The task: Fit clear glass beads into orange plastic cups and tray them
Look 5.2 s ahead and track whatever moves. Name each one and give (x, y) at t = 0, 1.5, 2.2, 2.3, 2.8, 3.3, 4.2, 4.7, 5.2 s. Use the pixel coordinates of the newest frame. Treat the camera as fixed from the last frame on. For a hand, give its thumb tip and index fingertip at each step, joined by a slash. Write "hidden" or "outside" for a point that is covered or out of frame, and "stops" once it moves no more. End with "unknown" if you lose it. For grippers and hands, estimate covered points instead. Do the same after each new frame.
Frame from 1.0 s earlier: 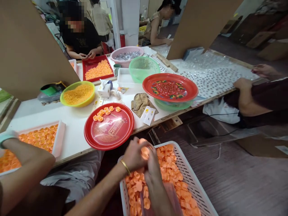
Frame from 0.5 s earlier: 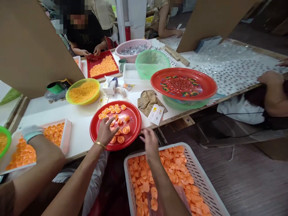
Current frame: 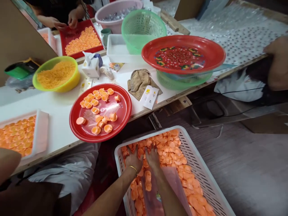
handful of orange plastic cups: (142, 156) (163, 165) (97, 122) (98, 122) (108, 121) (108, 121) hidden hidden hidden
left hand: (141, 156)/(137, 146) (168, 179)/(160, 160) (92, 114)/(87, 109) (90, 115)/(86, 110) (101, 94)/(101, 94) (103, 92)/(102, 94) (105, 103)/(106, 103) (115, 98)/(117, 97) (113, 110)/(113, 112)

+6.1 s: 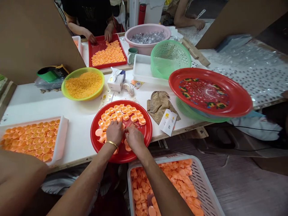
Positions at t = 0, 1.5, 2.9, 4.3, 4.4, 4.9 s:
left hand: (124, 127)/(122, 126) (125, 124)/(122, 122) (137, 139)/(138, 140) (126, 133)/(126, 128) (119, 133)/(121, 128) (104, 143)/(104, 143)
right hand: (127, 133)/(127, 131) (135, 133)/(134, 131) (144, 136)/(143, 130) (129, 137)/(128, 131) (127, 137)/(126, 132) (122, 143)/(121, 137)

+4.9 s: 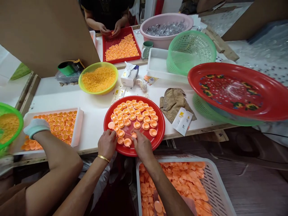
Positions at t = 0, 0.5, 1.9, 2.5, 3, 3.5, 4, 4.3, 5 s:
left hand: (117, 136)/(116, 136) (125, 133)/(125, 135) (110, 128)/(110, 127) (115, 127)/(115, 124) (122, 134)/(125, 127) (132, 124)/(132, 116) (145, 128)/(147, 118) (149, 124)/(150, 115) (136, 121)/(134, 112)
right hand: (134, 137)/(133, 131) (148, 134)/(145, 129) (134, 133)/(132, 129) (127, 136)/(128, 124) (134, 132)/(133, 121) (139, 130)/(137, 122) (154, 129)/(152, 123) (155, 125)/(152, 119) (162, 151)/(164, 143)

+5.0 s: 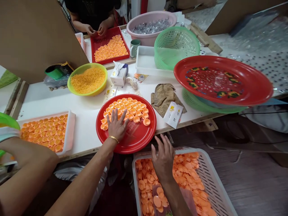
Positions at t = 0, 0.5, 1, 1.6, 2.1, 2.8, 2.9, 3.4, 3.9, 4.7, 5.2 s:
handful of orange plastic cups: hidden hidden hidden (167, 172) (163, 166) (161, 171) (167, 178) (164, 164) (130, 136) (125, 139) (125, 139)
left hand: (127, 119)/(125, 110) (105, 129)/(106, 126) (105, 132)/(108, 128) (159, 169)/(154, 159) (161, 162)/(154, 156) (165, 168)/(160, 164) (172, 179)/(167, 173) (165, 165)/(161, 155) (130, 131)/(126, 124) (113, 136)/(112, 129) (109, 139)/(110, 133)
right hand: (153, 145)/(155, 137) (163, 190)/(163, 178) (165, 196)/(163, 184) (177, 164)/(182, 160) (167, 161)/(169, 157) unknown

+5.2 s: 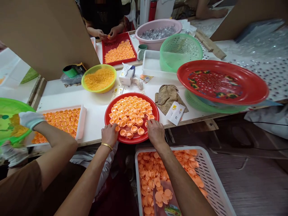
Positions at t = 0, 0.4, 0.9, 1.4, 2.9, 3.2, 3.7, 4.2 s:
left hand: (116, 130)/(117, 125) (120, 133)/(121, 131) (129, 135)/(128, 134) (123, 123)/(122, 123) (133, 126)/(133, 125) (136, 129)/(136, 126) (138, 124)/(136, 122) (135, 126)/(135, 126)
right hand: (148, 125)/(147, 121) (130, 135)/(127, 129) (140, 133)/(139, 132) (135, 131)/(133, 129) (138, 134)/(138, 131) (146, 131)/(145, 128) (143, 128)/(142, 125) (146, 128)/(146, 128)

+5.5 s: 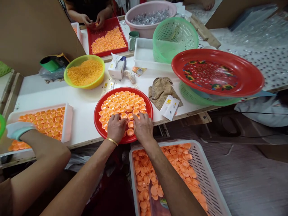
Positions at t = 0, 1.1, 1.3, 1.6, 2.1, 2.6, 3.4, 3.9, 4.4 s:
left hand: (125, 120)/(126, 119) (129, 113)/(129, 113) (129, 117)/(130, 117) (132, 123)/(133, 119) (130, 129)/(132, 126) (122, 133)/(124, 131) (131, 127)/(135, 122) (137, 115)/(136, 108) (140, 111)/(138, 104)
right hand: (135, 121)/(133, 116) (141, 123)/(140, 118) (143, 125)/(143, 120) (141, 120)/(141, 117) (143, 126)/(143, 124) (137, 132)/(137, 132) (139, 127)/(139, 128) (141, 123)/(141, 117) (142, 112)/(144, 105)

